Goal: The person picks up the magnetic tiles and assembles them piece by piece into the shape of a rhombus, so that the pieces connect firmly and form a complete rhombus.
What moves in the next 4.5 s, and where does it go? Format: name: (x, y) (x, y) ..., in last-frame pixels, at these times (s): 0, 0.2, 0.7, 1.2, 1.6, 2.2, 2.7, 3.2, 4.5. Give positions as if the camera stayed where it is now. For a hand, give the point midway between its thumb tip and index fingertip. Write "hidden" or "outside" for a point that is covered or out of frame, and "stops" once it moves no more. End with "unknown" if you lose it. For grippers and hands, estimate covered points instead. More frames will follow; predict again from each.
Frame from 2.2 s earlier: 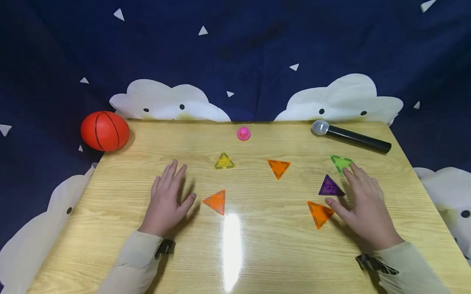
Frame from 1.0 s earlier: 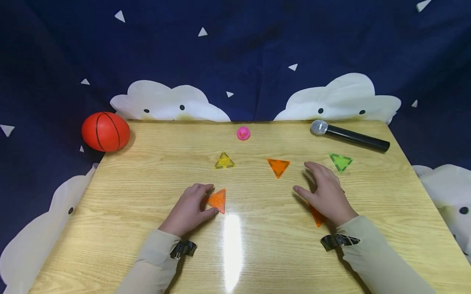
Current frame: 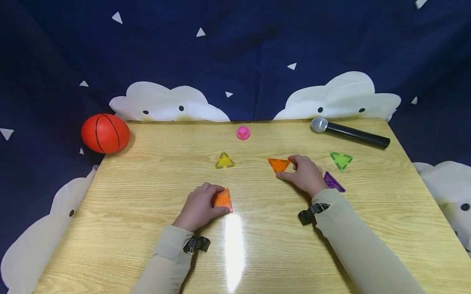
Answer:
orange triangular magnetic tile: (224, 200) (226, 200) (233, 203) (241, 204) (247, 205) (250, 204) (253, 204) (259, 202) (258, 203)
orange triangular magnetic tile: (279, 165) (279, 165) (279, 170) (277, 175) (275, 182) (268, 192) stops
left hand: (229, 200) (231, 200) (238, 202) (246, 203) (251, 202) (255, 202) (258, 202) (260, 200) (254, 190)
right hand: (285, 166) (285, 167) (284, 171) (282, 174) (281, 179) (276, 189) (275, 191) (276, 191) (274, 197)

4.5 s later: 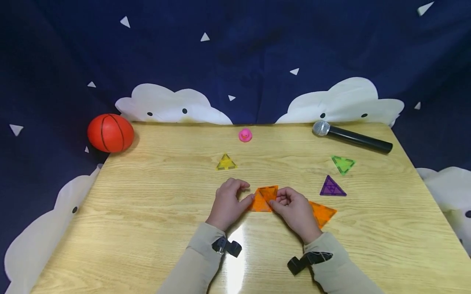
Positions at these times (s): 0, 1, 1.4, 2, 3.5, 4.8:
yellow triangular magnetic tile: (226, 163) (226, 163) (226, 163) (226, 162) (227, 167) (237, 191)
left hand: (254, 192) (237, 168) (227, 161) (227, 159) (226, 165) (234, 190)

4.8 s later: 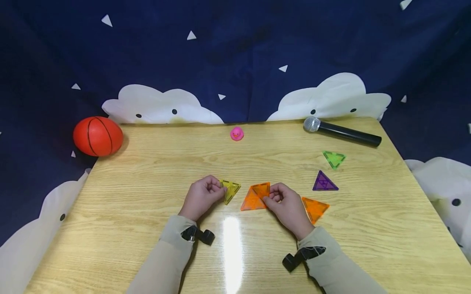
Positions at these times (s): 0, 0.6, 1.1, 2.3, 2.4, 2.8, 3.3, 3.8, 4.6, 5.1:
yellow triangular magnetic tile: (230, 190) (233, 197) (236, 199) (236, 197) (236, 197) (237, 197) (239, 196) (239, 195) (243, 195) (244, 196)
left hand: (226, 190) (229, 198) (232, 200) (232, 198) (233, 198) (235, 198) (238, 198) (240, 198) (243, 200) (244, 201)

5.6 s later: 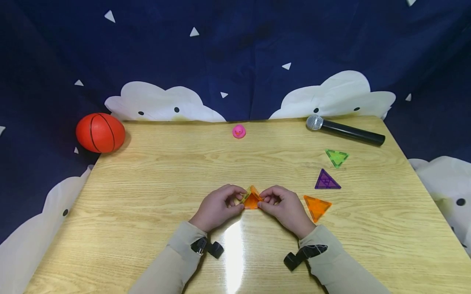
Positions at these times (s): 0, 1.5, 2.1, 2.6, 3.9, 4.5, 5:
orange triangular magnetic tile: (252, 203) (251, 206) (251, 208) (251, 207) (219, 175) (205, 171) (205, 172)
orange triangular magnetic tile: (255, 193) (254, 199) (254, 200) (254, 201) (220, 170) (206, 165) (204, 168)
yellow triangular magnetic tile: (247, 194) (244, 201) (244, 202) (243, 202) (210, 173) (196, 167) (195, 171)
left hand: (247, 200) (248, 200) (251, 201) (248, 202) (216, 172) (202, 163) (225, 169)
right hand: (261, 201) (261, 201) (263, 203) (262, 203) (275, 189) (320, 162) (341, 160)

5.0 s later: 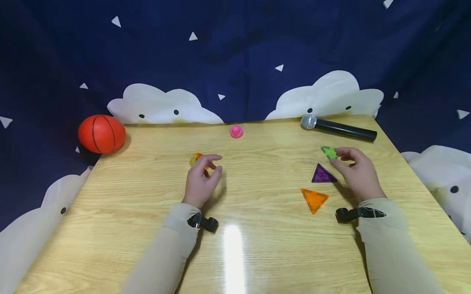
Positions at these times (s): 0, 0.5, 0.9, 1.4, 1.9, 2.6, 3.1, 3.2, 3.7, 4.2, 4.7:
orange triangular magnetic tile: (314, 200) (314, 200) (314, 200) (313, 200) (313, 200) (309, 201) (298, 204) (295, 204) (279, 203) (263, 202) (256, 195)
purple triangular magnetic tile: (322, 176) (322, 176) (320, 175) (317, 177) (316, 176) (316, 178) (317, 178) (317, 178) (317, 179) (314, 181) (304, 178)
left hand: (223, 163) (271, 186) (295, 194) (310, 195) (321, 200) (312, 200) (302, 205) (299, 206) (281, 204) (265, 203) (259, 193)
right hand: (335, 153) (333, 161) (324, 168) (319, 172) (318, 172) (319, 173) (319, 174) (319, 174) (316, 177) (313, 180) (306, 176)

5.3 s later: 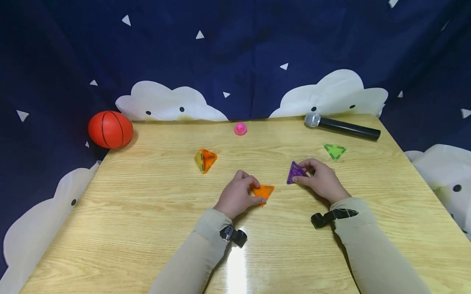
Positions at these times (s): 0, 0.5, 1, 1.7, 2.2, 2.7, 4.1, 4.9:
purple triangular magnetic tile: (296, 173) (277, 171) (268, 176) (264, 178) stops
green triangular magnetic tile: (335, 151) (335, 151) (335, 151) (335, 151) (335, 151) (335, 151) (330, 154) (328, 160)
left hand: (265, 195) (266, 195) (267, 195) (258, 186) (263, 177) stops
right hand: (298, 172) (282, 169) (274, 174) (269, 177) (269, 177) (288, 166) (332, 155) (327, 158)

